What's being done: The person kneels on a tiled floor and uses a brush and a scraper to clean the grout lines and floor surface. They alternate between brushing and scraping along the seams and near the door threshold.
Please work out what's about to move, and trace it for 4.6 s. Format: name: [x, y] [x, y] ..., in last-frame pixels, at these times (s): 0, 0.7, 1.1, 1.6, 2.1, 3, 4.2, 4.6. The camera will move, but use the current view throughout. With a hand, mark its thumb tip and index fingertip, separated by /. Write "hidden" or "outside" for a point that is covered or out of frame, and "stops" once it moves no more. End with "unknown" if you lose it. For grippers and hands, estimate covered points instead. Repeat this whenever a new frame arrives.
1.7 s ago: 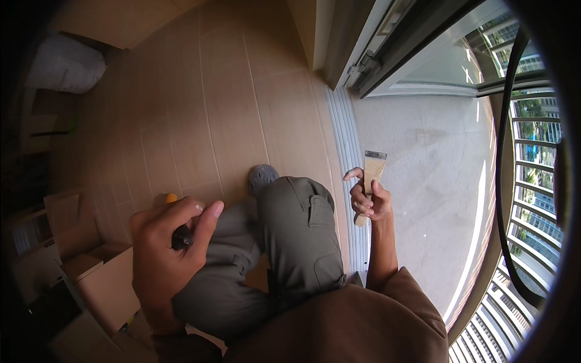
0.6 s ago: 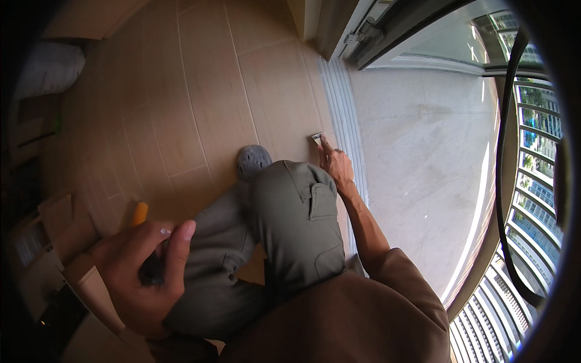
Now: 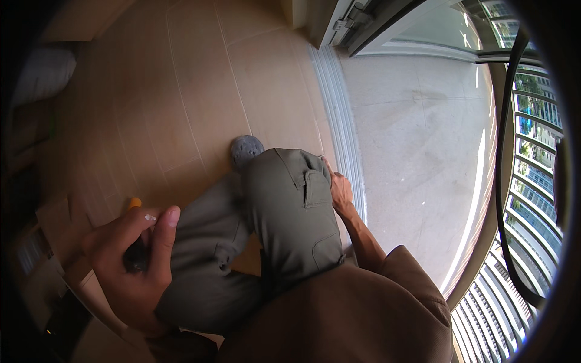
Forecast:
beige-handled scraper: [325, 163] [317, 174] [320, 179] [331, 185] [332, 179] [332, 155] [329, 148] [326, 140]
orange and black paintbrush: [135, 209] [146, 200] [142, 193] [124, 206] [118, 210] [135, 203] [134, 199] [137, 203]
left hand: [172, 211]/[155, 220] [156, 215]/[139, 209] [146, 210]/[131, 200] [118, 220]/[111, 213] [119, 235]/[99, 210] [183, 287]/[142, 222] [146, 251]/[139, 213] [188, 288]/[150, 226]
right hand: [322, 172]/[325, 157] [318, 181]/[320, 166] [319, 188]/[321, 172] [327, 199]/[327, 176] [328, 197]/[327, 173] [327, 170]/[324, 147] [321, 162]/[322, 137] [321, 157]/[320, 134]

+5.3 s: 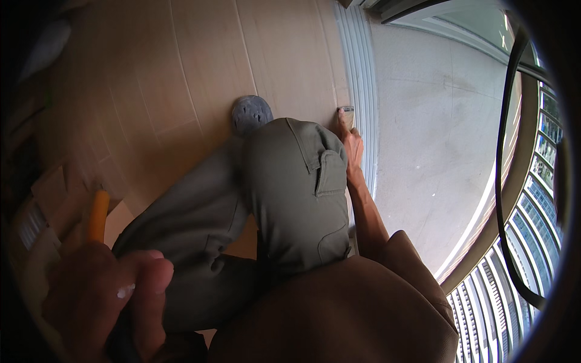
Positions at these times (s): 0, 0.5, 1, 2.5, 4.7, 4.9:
beige-handled scraper: [349, 121] [350, 118] [349, 120] [351, 110] [351, 83] [352, 90]
orange and black paintbrush: [97, 225] [81, 209] [83, 229] [78, 255] [72, 267] [69, 265]
left hand: [149, 284]/[123, 259] [122, 252]/[126, 265] [144, 270]/[126, 283] [151, 300]/[134, 328] [155, 315]/[147, 324] [150, 315]/[132, 338]
right hand: [338, 129]/[340, 102] [335, 134]/[343, 106] [339, 127]/[340, 99] [339, 127]/[344, 98] [343, 100]/[342, 73] [344, 102]/[343, 78]

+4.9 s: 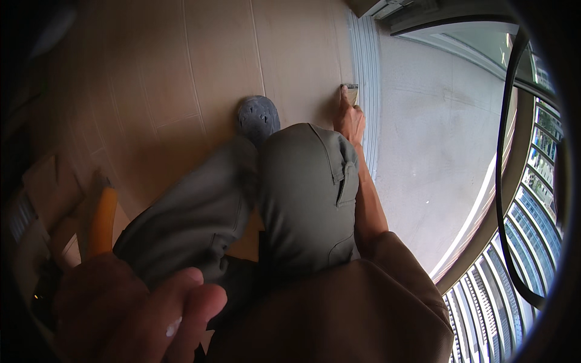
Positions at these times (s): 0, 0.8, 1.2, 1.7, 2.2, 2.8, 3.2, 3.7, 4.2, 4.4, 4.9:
beige-handled scraper: [351, 97] [349, 84] [342, 74] [342, 60] [331, 102] [324, 91] [326, 94] [322, 54] [320, 43] [326, 69] [323, 48]
orange and black paintbrush: [102, 232] [87, 221] [92, 204] [101, 193] [113, 211] [109, 209] [105, 205] [98, 173] [98, 168] [96, 172] [87, 160]
left hand: [176, 288]/[181, 297] [189, 271]/[189, 268] [192, 249]/[189, 254] [191, 246]/[180, 236] [191, 262]/[186, 269] [189, 250]/[174, 256] [186, 249]/[182, 250] [172, 227]/[153, 217] [172, 216]/[156, 219] [173, 227]/[157, 225] [166, 214]/[136, 196]
right hand: [343, 109]/[344, 86] [342, 96]/[342, 71] [337, 84]/[336, 60] [336, 71]/[336, 54] [328, 109]/[337, 93] [323, 95]/[331, 81] [326, 95]/[334, 82] [321, 64]/[329, 55] [318, 49]/[328, 39] [323, 65]/[333, 57] [320, 44]/[331, 34]

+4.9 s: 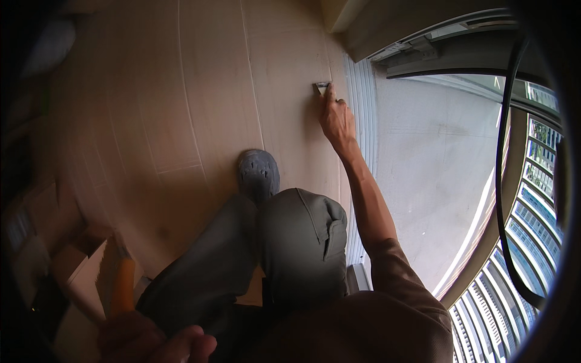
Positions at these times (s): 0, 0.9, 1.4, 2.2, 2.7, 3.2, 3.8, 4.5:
beige-handled scraper: [324, 93] [315, 56] [336, 95] [332, 163] [330, 153] [332, 158] [329, 149] [328, 149]
orange and black paintbrush: [122, 294] [97, 306] [121, 319] [160, 329] [161, 320] [152, 315] [151, 307] [156, 315]
left hand: [206, 325]/[193, 339] [202, 330]/[195, 343] [221, 345]/[215, 361] [227, 349]/[224, 361] [235, 342]/[231, 353] [230, 337]/[221, 346] [229, 337]/[230, 341] [247, 351]/[246, 352]
right hand: [321, 89]/[331, 77] [320, 76]/[331, 55] [332, 104]/[345, 88] [331, 165]/[335, 148] [331, 164]/[337, 146] [329, 160]/[336, 142] stops

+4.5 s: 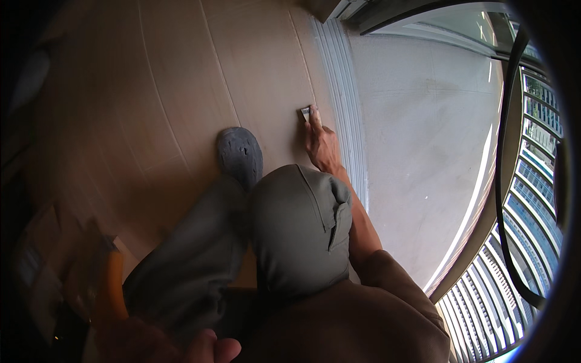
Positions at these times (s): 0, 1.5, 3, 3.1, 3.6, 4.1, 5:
beige-handled scraper: [309, 118] [312, 119] [297, 52] [291, 29] [295, 33] [292, 27] [336, 121]
orange and black paintbrush: [110, 294] [108, 285] [100, 297] [94, 297] [92, 308] [94, 289] [97, 290]
left hand: [206, 336]/[206, 338] [194, 317]/[184, 318] [195, 319]/[182, 316] [190, 317]/[178, 315] [186, 329]/[177, 331] [187, 320]/[178, 317] [194, 304]/[172, 315]
right hand: [308, 129]/[314, 109] [309, 127]/[315, 109] [298, 55]/[302, 45] [291, 34]/[295, 28] [291, 31]/[295, 25] [294, 38]/[298, 19] [334, 134]/[345, 104]

